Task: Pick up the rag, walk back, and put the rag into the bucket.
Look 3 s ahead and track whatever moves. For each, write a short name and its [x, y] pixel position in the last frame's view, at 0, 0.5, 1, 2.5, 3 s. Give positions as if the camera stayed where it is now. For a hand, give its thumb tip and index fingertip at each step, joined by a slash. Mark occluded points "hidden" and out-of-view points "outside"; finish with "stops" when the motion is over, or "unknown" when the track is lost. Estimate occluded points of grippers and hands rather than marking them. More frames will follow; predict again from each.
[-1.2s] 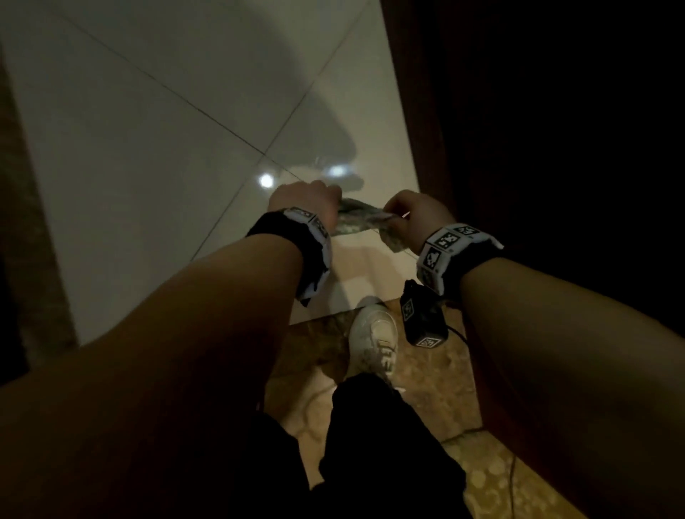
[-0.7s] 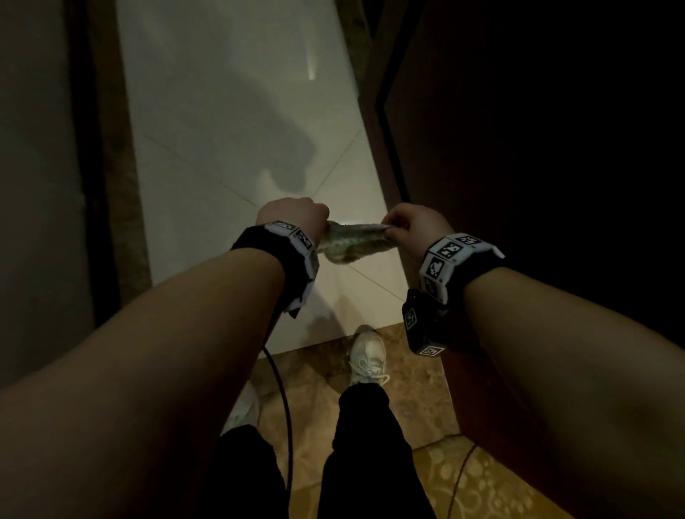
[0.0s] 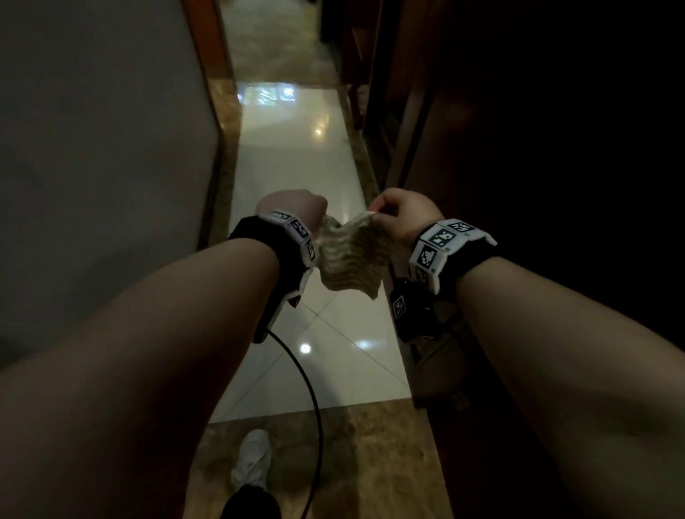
striped green rag: [351, 254] [288, 368] hidden hidden hidden
left hand: [308, 219]/[311, 215] [192, 309]/[192, 291] unknown
right hand: [371, 212]/[368, 212] [322, 288]/[317, 286] unknown

